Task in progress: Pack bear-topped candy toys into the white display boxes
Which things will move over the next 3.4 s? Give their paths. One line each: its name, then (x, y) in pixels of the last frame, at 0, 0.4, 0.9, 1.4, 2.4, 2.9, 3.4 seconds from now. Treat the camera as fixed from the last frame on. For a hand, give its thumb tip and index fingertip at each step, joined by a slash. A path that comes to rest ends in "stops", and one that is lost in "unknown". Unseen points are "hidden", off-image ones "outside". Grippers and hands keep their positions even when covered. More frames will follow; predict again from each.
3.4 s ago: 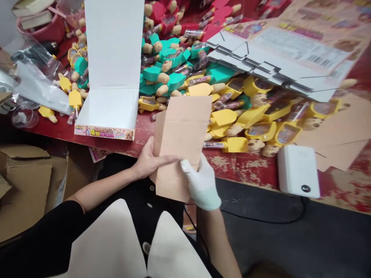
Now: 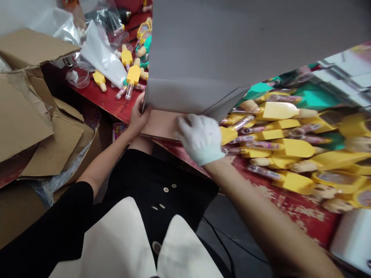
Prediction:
tan cardboard insert: (162, 124) (152, 118) (155, 105) stops
white display box: (194, 73) (190, 60) (141, 38) (161, 48) stops
left hand: (153, 106)/(149, 91) (140, 96)/(142, 93) (129, 98)/(116, 84) (142, 119)/(131, 101) (144, 126)/(154, 120) (142, 123)/(154, 113) (146, 123)/(156, 114)
right hand: (182, 129)/(182, 118) (162, 115)/(163, 91) (286, 12)/outside unknown

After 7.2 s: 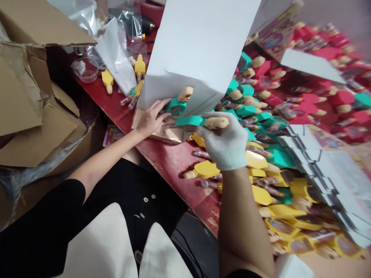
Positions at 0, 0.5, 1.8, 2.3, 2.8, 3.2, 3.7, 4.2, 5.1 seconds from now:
green bear-topped candy toy: (191, 121) (176, 114) (190, 109) stops
yellow bear-topped candy toy: hidden hidden hidden (323, 176) (219, 114) (216, 108) (227, 89) (217, 101) (217, 101)
yellow bear-topped candy toy: hidden hidden hidden hidden hidden hidden hidden (260, 155) (272, 150)
left hand: (172, 112)/(173, 99) (166, 113)/(173, 95) (155, 144)/(161, 142) (197, 133)/(191, 83) (197, 112)/(207, 100) (196, 114)/(214, 94) (206, 106)/(227, 83) (182, 138)/(190, 131) (169, 148)/(177, 145)
right hand: (198, 126)/(204, 116) (186, 121)/(193, 109) (190, 140)/(193, 121) (276, 169)/(311, 164) (203, 123)/(211, 111) (198, 107)/(206, 103) (216, 97)/(218, 78) (198, 137)/(204, 132) (260, 156)/(265, 148)

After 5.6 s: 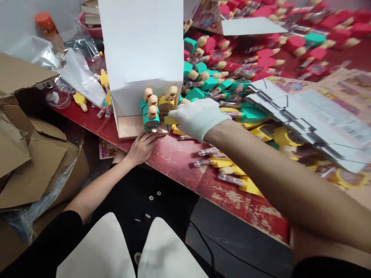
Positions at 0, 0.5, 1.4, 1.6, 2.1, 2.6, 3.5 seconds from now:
yellow bear-topped candy toy: (173, 119) (170, 115) (166, 107) stops
yellow bear-topped candy toy: hidden hidden (231, 109) (228, 106) (187, 136) (181, 123) (167, 118)
left hand: (154, 145)/(160, 141) (151, 145)/(156, 143) (152, 145)/(156, 143) (151, 145)/(155, 144) (197, 151)/(194, 142) (158, 149)/(160, 139) (155, 131)/(141, 107)

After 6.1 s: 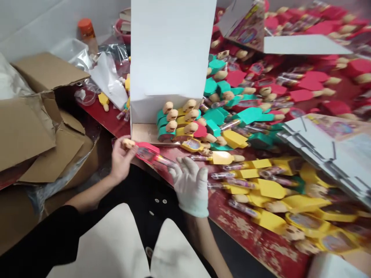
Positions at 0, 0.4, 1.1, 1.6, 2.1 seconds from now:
red bear-topped candy toy: (146, 151) (132, 115) (145, 112) (149, 111) (151, 110)
left hand: (139, 147)/(130, 137) (135, 121)/(127, 102) (150, 118)/(153, 97) (151, 115)/(148, 91) (154, 116)/(153, 94)
right hand: (203, 169)/(183, 160) (182, 160)/(181, 156) (173, 166)/(172, 162) stops

